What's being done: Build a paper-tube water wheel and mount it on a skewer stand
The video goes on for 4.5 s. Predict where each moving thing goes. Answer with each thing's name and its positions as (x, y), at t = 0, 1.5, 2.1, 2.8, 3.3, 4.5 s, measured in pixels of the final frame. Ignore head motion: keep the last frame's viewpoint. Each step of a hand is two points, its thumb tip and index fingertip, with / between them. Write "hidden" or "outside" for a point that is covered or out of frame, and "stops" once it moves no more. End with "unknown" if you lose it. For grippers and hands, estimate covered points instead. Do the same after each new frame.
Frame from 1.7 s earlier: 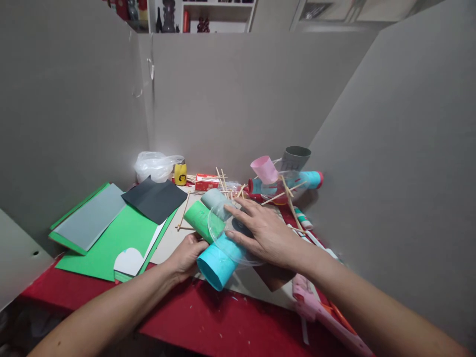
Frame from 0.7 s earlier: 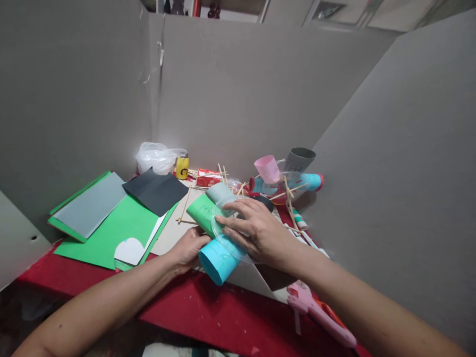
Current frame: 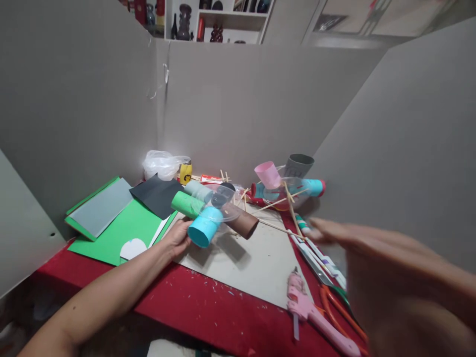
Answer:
paper-tube water wheel with green, blue, grey, black and brown tubes: (216, 210) (175, 178) (168, 172) (172, 175) stops
left hand: (202, 224)/(203, 218) (169, 195)/(164, 191) (161, 190)/(156, 192) (166, 192)/(162, 191) (170, 194)/(165, 193) (168, 187)/(163, 181)

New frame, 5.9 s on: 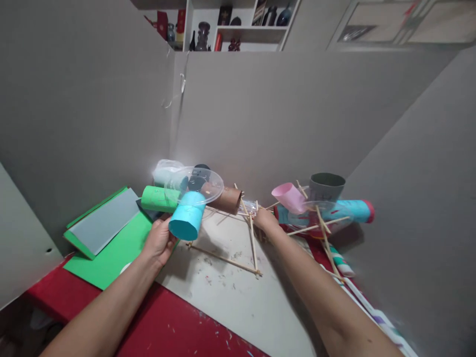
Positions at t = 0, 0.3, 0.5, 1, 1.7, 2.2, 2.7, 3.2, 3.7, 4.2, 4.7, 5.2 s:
paper-tube water wheel with green, blue, grey, black and brown tubes: (194, 197) (196, 197) (198, 201) (219, 227) (231, 234) (225, 234) (232, 235) (236, 237) (239, 241) (240, 245) (239, 244) (252, 288)
long bamboo skewer: hidden hidden (261, 199) (460, 222) (400, 213) (362, 309) (373, 339) (383, 346) (379, 348) outside (370, 350) outside
left hand: (184, 219)/(178, 220) (186, 219)/(181, 217) (189, 222)/(185, 222) (202, 243)/(201, 240) (209, 252)/(211, 250) (203, 248)/(205, 249) (211, 247)/(211, 243) (214, 253)/(209, 246) (214, 252)/(211, 245) (216, 253)/(215, 249) (216, 257)/(213, 248) (217, 273)/(220, 265)
right hand: (249, 217)/(253, 214) (252, 213)/(256, 210) (256, 208)/(259, 206) (333, 208)/(328, 207) (335, 218)/(317, 227) (321, 278)/(290, 258) (306, 288)/(287, 261) (305, 287)/(274, 266) (305, 294)/(276, 278) (308, 301)/(279, 285) (305, 294)/(271, 275) (387, 302)/(343, 273)

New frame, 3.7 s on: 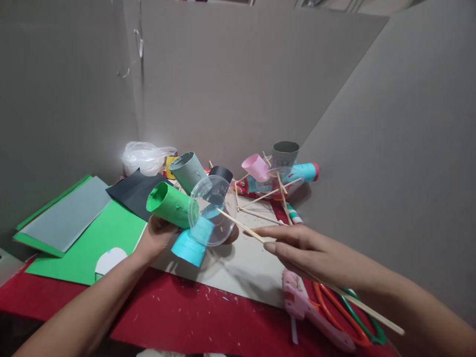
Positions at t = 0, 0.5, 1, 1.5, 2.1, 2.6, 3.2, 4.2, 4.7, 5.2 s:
paper-tube water wheel with green, blue, grey, black and brown tubes: (204, 211) (205, 215) (205, 214) (220, 250) (206, 247) (202, 245) (200, 242) (197, 242) (201, 238) (209, 240)
long bamboo skewer: (309, 270) (314, 276) (304, 273) (369, 237) (313, 205) (276, 202) (263, 216) (232, 242) (217, 253) (246, 246)
left hand: (187, 227)/(185, 221) (189, 228)/(189, 224) (190, 231)/(187, 224) (193, 245)/(196, 238) (174, 225)/(172, 218) (199, 238)/(202, 236) (203, 234)/(196, 240) (203, 233)/(194, 238) (202, 216)/(207, 207) (208, 230)/(213, 221)
right hand: (261, 245)/(240, 238) (263, 249)/(243, 242) (261, 245)/(238, 236) (315, 236)/(288, 221) (257, 220)/(248, 226) (234, 218)/(229, 222) (245, 222)/(236, 220) unknown

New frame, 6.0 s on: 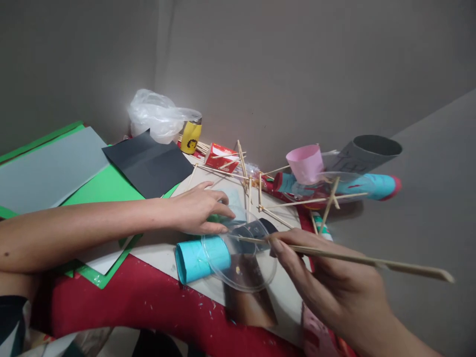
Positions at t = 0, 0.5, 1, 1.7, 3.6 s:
paper-tube water wheel with green, blue, grey, black and brown tubes: (233, 250) (240, 254) (250, 259) (285, 294) hidden
long bamboo skewer: (338, 257) (301, 235) (312, 240) (351, 264) hidden
left hand: (226, 233)/(233, 221) (227, 225)/(237, 212) (187, 235)/(183, 232) (215, 262)/(209, 255) (229, 324)/(223, 296)
right hand: (274, 243)/(266, 246) (269, 235)/(262, 244) (281, 240)/(274, 247) (329, 258)/(303, 254) unknown

